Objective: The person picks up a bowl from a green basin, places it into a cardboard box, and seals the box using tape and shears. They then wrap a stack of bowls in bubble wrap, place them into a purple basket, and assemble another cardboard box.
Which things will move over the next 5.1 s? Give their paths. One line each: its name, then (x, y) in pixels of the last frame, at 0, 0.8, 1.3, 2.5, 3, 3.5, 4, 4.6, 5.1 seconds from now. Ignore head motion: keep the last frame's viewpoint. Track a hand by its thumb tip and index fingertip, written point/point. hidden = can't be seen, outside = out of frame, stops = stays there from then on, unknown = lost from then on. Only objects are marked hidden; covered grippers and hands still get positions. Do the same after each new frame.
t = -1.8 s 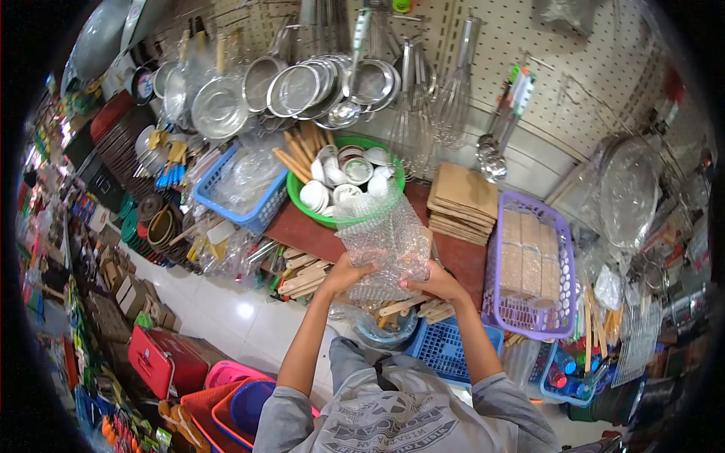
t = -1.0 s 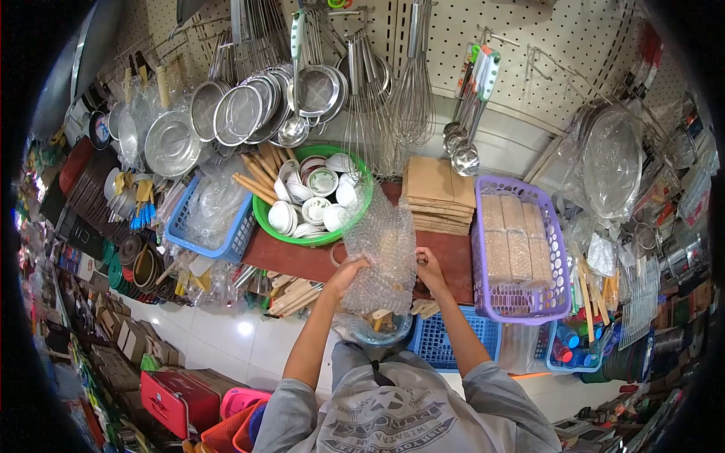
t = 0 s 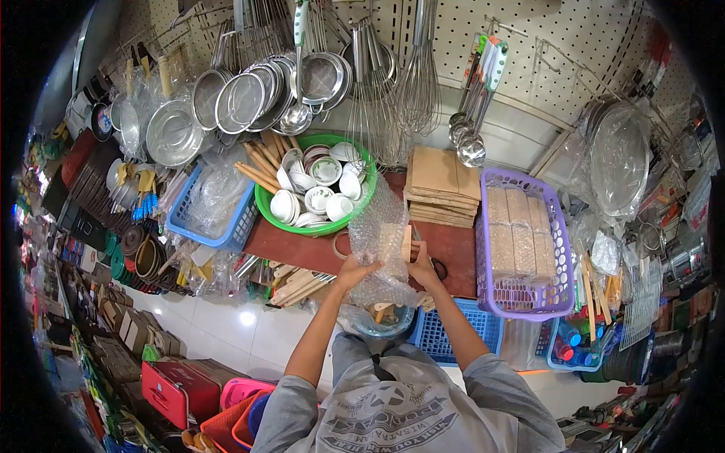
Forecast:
clear bubble wrap sheet: (378, 242) (378, 241) (386, 237) (394, 239) (393, 238) (397, 233) stops
small cardboard box with printed text: (395, 243) (399, 249) (453, 232) (407, 259) (407, 254) (407, 265) (403, 266) (397, 268) (397, 267)
left hand: (382, 265)/(376, 250) (380, 272)/(374, 258) (381, 255)/(378, 243) (370, 269)/(366, 234) (366, 279)/(369, 270) (368, 282)/(369, 265) (366, 277)/(368, 264) (361, 274)/(367, 262) (372, 295)/(371, 251)
right hand: (396, 258)/(408, 243) (396, 265)/(415, 242) (454, 246)/(472, 215) (414, 267)/(409, 237) (416, 261)/(405, 231) (415, 272)/(404, 245) (414, 271)/(391, 243) (407, 273)/(381, 251) (410, 270)/(388, 248)

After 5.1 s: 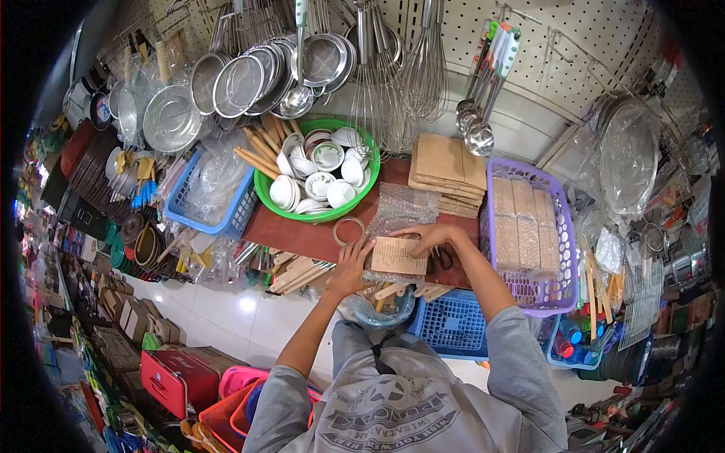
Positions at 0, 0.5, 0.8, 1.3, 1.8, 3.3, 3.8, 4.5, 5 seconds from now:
clear bubble wrap sheet: (403, 221) (404, 218) (404, 219) (396, 227) (397, 230) (402, 223) (404, 221) (391, 239) (391, 240)
small cardboard box with printed text: (399, 256) (398, 254) (397, 258) (394, 270) (394, 271) (397, 259) (396, 251) (394, 242) (396, 240)
left hand: (373, 285)/(373, 239) (378, 275)/(387, 242) (375, 279)/(385, 246) (375, 291)/(383, 256) (374, 295)/(382, 256) (377, 274)/(379, 241) (379, 265)/(379, 233) (375, 253)/(366, 229) (376, 248)/(362, 226)
right hand: (413, 260)/(390, 237) (413, 244)/(413, 237) (420, 232)/(434, 231) (428, 220)/(424, 212) (413, 220)/(407, 216) (425, 198)/(419, 191) (422, 204)/(421, 206) (410, 244)/(405, 241) (406, 263)/(401, 258)

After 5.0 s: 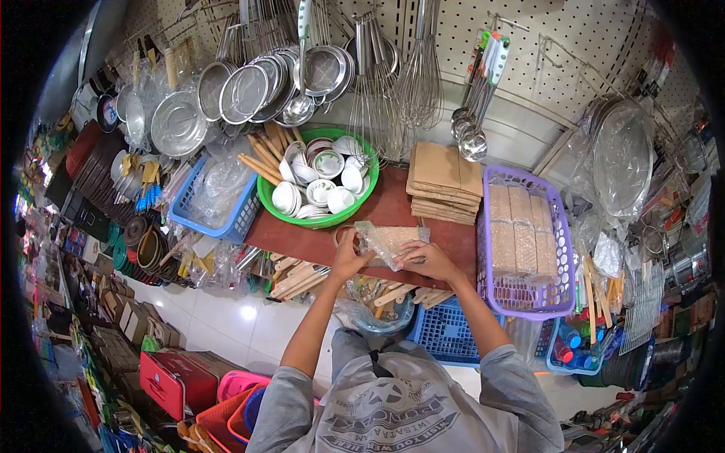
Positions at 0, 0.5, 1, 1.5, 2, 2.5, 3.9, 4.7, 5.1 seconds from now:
clear bubble wrap sheet: (389, 245) (389, 247) (386, 252) (395, 250) (396, 247) (394, 249) (411, 234) (456, 273) (477, 291)
small cardboard box with printed text: (393, 245) (393, 245) (392, 247) (395, 248) (396, 246) (394, 248) (411, 234) (456, 273) (477, 291)
left hand: (374, 253)/(360, 231) (367, 241)/(362, 238) (359, 257)/(346, 242) (381, 274)/(379, 224) (376, 270)/(379, 226) (373, 270)/(379, 226) (386, 243)/(400, 213) (417, 283)/(447, 260) (448, 296)/(475, 258)
right hand: (403, 266)/(398, 262) (402, 267)/(398, 263) (403, 271)/(399, 268) (405, 278)/(401, 275) (404, 281)/(410, 274) (408, 268)/(406, 234) (430, 252)/(438, 220) (482, 270)/(469, 275) (510, 276)/(499, 272)

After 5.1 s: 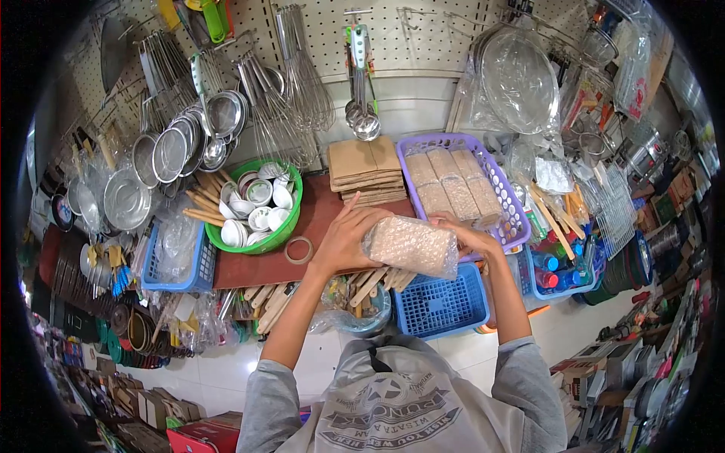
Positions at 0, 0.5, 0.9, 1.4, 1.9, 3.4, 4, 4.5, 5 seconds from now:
clear bubble wrap sheet: (411, 246) (438, 235) (469, 231) (470, 234) (463, 239) (457, 247) (458, 243) (469, 238) (469, 238)
small cardboard box with printed text: (411, 246) (438, 235) (469, 231) (470, 234) (463, 239) (457, 247) (458, 243) (469, 238) (469, 238)
left hand: (384, 258)/(390, 215) (415, 240)/(413, 209) (460, 232)/(452, 210) (464, 236)/(457, 215) (452, 242)/(459, 216) (449, 250)/(459, 222) (450, 246)/(455, 225) (372, 193)/(371, 190) (342, 187)/(342, 164)
right hand: (435, 221)/(432, 225) (497, 210)/(488, 214) (491, 225)/(499, 214) (495, 216)/(495, 220) (476, 225)/(482, 233) (466, 235)/(480, 246) (477, 224)/(491, 217) (394, 199)/(391, 181) (380, 179)/(376, 158)

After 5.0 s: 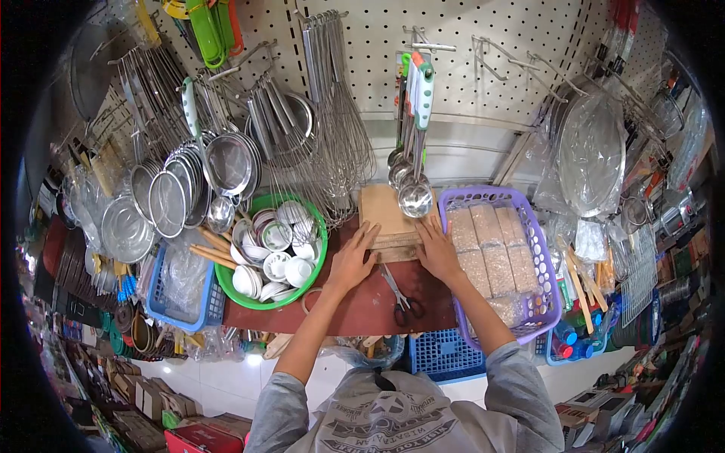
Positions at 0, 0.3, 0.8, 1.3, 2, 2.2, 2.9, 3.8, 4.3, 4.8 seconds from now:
plain brown folding cardboard box: (397, 212) (396, 219) (396, 226) (391, 256) (376, 280) (371, 286) (369, 300) (369, 299) (365, 303) (367, 305)
left hand: (375, 256)/(377, 228) (371, 254)/(375, 233) (360, 260)/(367, 250) (356, 279)/(356, 258) (332, 289)/(330, 277) (335, 299)/(325, 278) (351, 333)/(336, 284) (323, 333)/(324, 272) (349, 319)/(325, 271) (347, 325)/(343, 289)
right hand: (418, 246)/(417, 221) (419, 245)/(415, 224) (414, 260)/(411, 249) (412, 283)/(411, 271) (405, 290)/(412, 275) (399, 294)/(403, 280) (393, 297)/(389, 280) (375, 308)/(390, 270) (367, 318)/(379, 276) (377, 323)/(376, 285)

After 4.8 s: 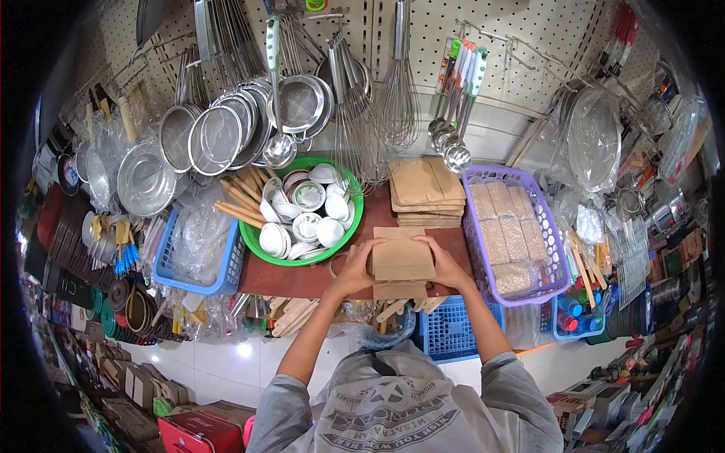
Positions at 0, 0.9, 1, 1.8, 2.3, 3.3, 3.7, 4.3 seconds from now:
roll of clear tape: (341, 265) (341, 265) (341, 265) (343, 276) (340, 292) (353, 293) (359, 289) (364, 279)
left hand: (385, 279)/(385, 240) (386, 272)/(387, 241) (384, 274)/(384, 242) (340, 300)/(338, 286) (336, 307)/(336, 300) (342, 282)/(346, 279) (347, 279)/(354, 267) (348, 266)/(363, 256)
right hand: (415, 277)/(415, 238) (424, 266)/(414, 239) (432, 261)/(418, 238) (358, 300)/(345, 286) (342, 306)/(349, 301) (364, 302)/(367, 311) (369, 301)/(370, 310) (375, 292)/(375, 302)

